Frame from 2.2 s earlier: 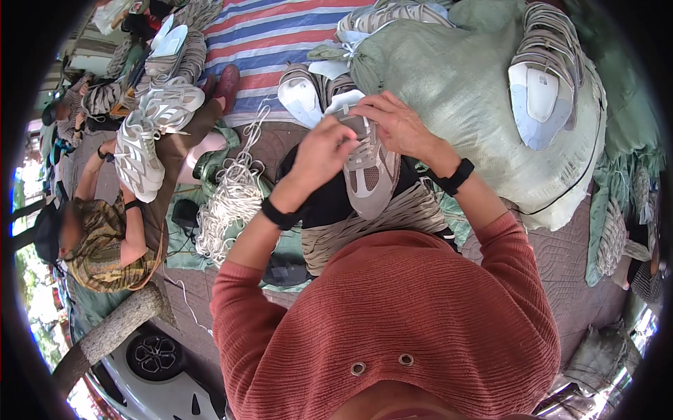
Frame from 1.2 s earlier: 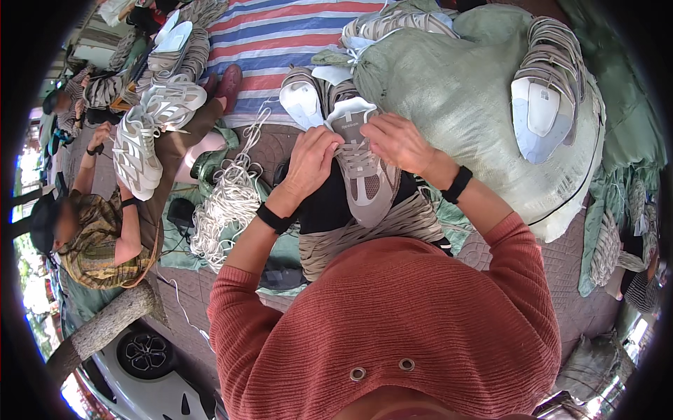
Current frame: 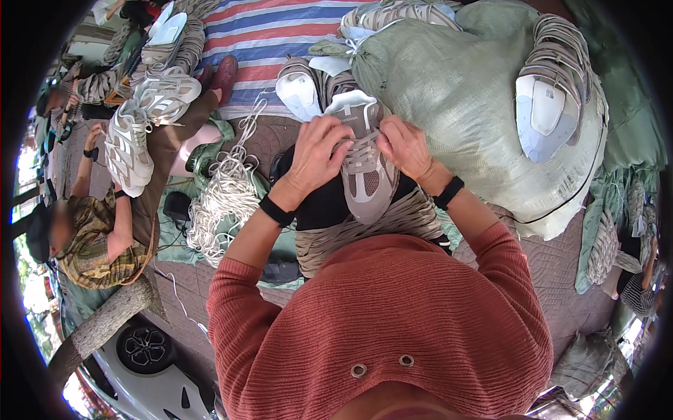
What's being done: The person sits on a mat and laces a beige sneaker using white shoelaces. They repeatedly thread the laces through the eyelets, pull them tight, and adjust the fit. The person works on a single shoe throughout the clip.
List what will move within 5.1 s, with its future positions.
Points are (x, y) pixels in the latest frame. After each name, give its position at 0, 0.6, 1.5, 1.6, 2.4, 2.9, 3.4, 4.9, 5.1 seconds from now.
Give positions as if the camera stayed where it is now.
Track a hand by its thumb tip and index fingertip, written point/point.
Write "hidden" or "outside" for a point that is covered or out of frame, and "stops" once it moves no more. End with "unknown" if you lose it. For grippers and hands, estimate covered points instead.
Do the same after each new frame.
flat beige shoelace: (361, 152) (351, 145) (358, 145) (358, 146) (354, 152) (358, 154) (362, 151) (379, 138) (381, 141)
left hand: (350, 147)/(349, 138) (306, 124)/(299, 137) (288, 174)/(294, 169) (214, 182)/(224, 174) (292, 152)/(294, 147) (341, 138)/(344, 136) (345, 137)/(346, 134) (352, 141)/(350, 137) (321, 192)/(316, 197)
right hand: (380, 137)/(384, 132) (378, 142)/(380, 134) (570, 118)/(563, 111) (576, 138)/(570, 131) (354, 110)/(352, 108) (359, 119)/(359, 118) (369, 133)/(370, 128) (560, 80)/(542, 75) (537, 107)/(529, 95)

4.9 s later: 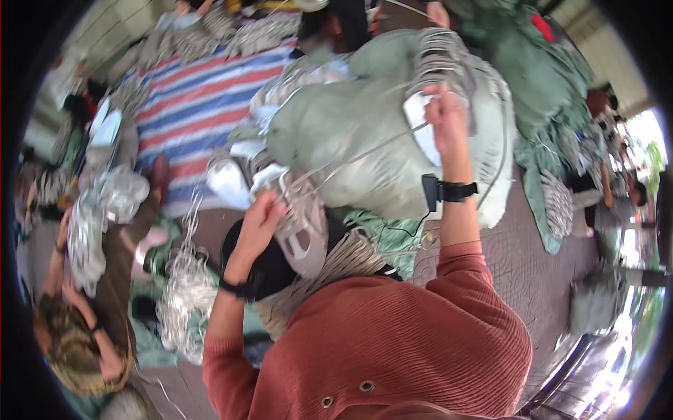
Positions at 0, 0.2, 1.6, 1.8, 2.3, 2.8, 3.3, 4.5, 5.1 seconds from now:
flat beige shoelace: (302, 198) (305, 201) (292, 213) (293, 215) (292, 216) (292, 213) (282, 211) (284, 211) (293, 208)
left hand: (282, 208)/(280, 205) (266, 257)/(263, 263) (276, 205)/(271, 206) (282, 215)/(277, 214) (279, 209)/(275, 207) (278, 207)/(278, 200) (172, 323)/(166, 322) (149, 314)/(148, 308) (197, 278)/(195, 272)
right hand: (442, 89)/(426, 93) (434, 122)/(425, 115) (288, 194)/(288, 193) (296, 192)/(295, 191) (294, 197)/(293, 196) (294, 198)/(294, 198) (298, 226)/(282, 224) (476, 135)/(470, 132) (492, 131)/(488, 129)

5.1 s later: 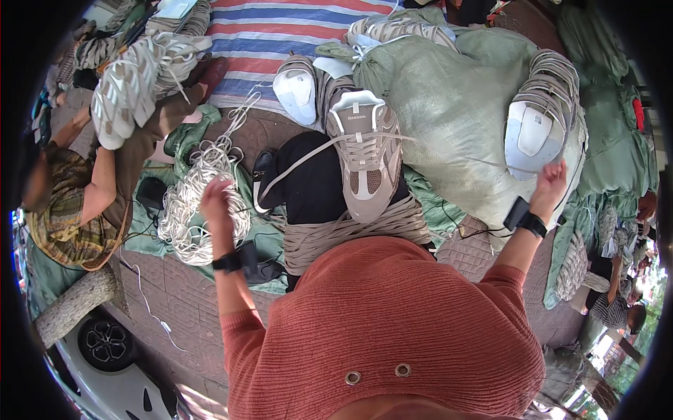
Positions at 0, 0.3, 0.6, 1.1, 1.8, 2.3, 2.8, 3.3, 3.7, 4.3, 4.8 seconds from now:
flat beige shoelace: (362, 144) (356, 145) (353, 149) (355, 151) (361, 147) (365, 138) (361, 140) (351, 147) (362, 151) (363, 152) (336, 149)
left hand: (221, 183)/(220, 177) (321, 138)/(321, 137) (326, 139)/(325, 138) (330, 143)/(329, 142) (330, 159)/(324, 151) (337, 136)/(338, 126) (270, 124)/(277, 123) (258, 165)/(245, 170) (358, 135)/(356, 131) (360, 137)/(364, 128) (99, 133)/(95, 137)
right hand: (563, 162)/(561, 159) (379, 108)/(374, 105) (351, 129)/(345, 127) (354, 136)/(345, 133) (363, 107)/(366, 115) (578, 93)/(577, 93) (405, 126)/(395, 111) (377, 128)/(375, 128) (378, 142)/(376, 145) (374, 134)/(370, 109) (372, 129)/(368, 120)

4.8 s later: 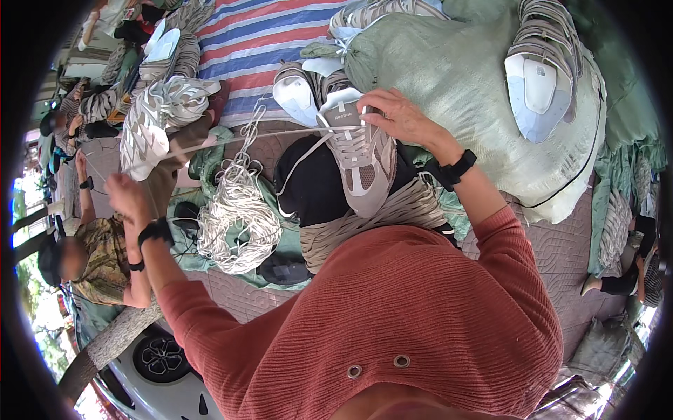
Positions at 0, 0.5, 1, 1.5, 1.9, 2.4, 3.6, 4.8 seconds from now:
flat beige shoelace: (349, 142) (354, 138) (352, 137) (351, 134) (363, 136) (360, 132) (358, 140) (358, 140)
left hand: (126, 171)/(123, 174) (153, 165)/(161, 161) (148, 136)/(149, 136) (146, 158)/(150, 152) (191, 207)/(189, 199) (323, 130)/(323, 128) (329, 140)/(328, 135) (333, 132)/(327, 121)
right hand: (366, 120)/(362, 111) (363, 127)/(365, 126) (367, 121)/(362, 116) (355, 137)/(347, 131) (373, 112)/(363, 114) (526, 90)/(518, 84) (343, 105)/(340, 108) (351, 115)/(361, 111)

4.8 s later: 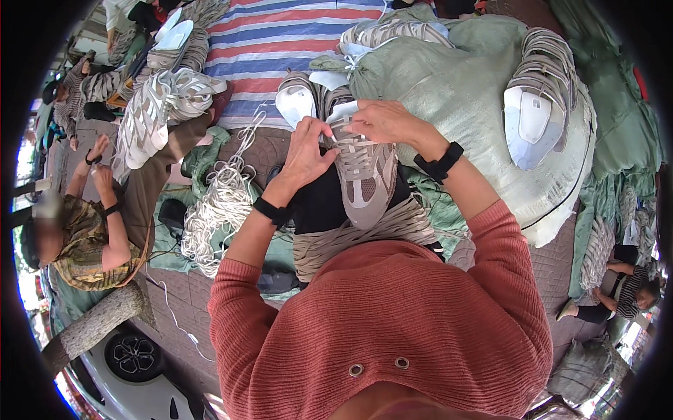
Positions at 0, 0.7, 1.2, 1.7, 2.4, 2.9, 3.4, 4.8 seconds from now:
left hand: (333, 146)/(329, 134) (338, 130)/(339, 124) (233, 142)/(242, 158) (352, 134)/(351, 132) (356, 139)/(357, 132) (348, 133)/(350, 129) (161, 132)/(158, 138) (320, 136)/(317, 135)
right hand: (353, 131)/(362, 128) (383, 93)/(381, 104) (377, 139)/(378, 145) (384, 133)/(383, 133) (379, 138)/(377, 137) (374, 137)/(364, 122) (370, 131)/(365, 125) (358, 137)/(362, 139)

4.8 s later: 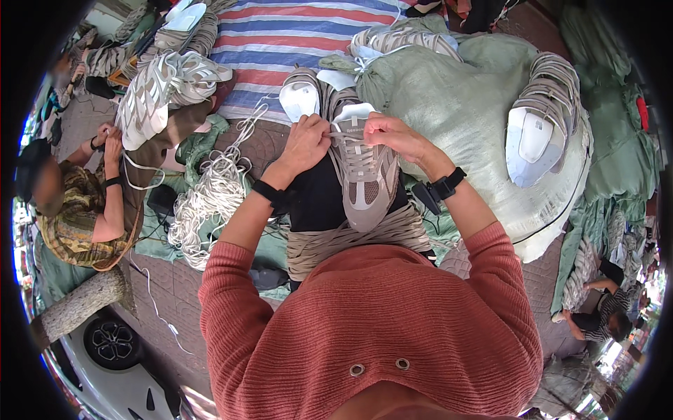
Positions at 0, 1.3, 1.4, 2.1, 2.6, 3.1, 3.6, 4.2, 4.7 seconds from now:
left hand: (325, 135)/(323, 133) (236, 170)/(236, 160) (246, 165)/(245, 153) (329, 144)/(330, 144) (333, 141)/(330, 148) (334, 142)/(332, 146) (334, 155)/(330, 140) (342, 131)/(341, 124) (357, 142)/(360, 133)
right hand: (365, 140)/(368, 142) (482, 130)/(476, 124) (478, 125)/(471, 120) (347, 127)/(345, 129) (349, 131)/(343, 131) (350, 134)/(343, 132) (349, 135)/(346, 133) (455, 96)/(449, 103) (374, 149)/(380, 157)

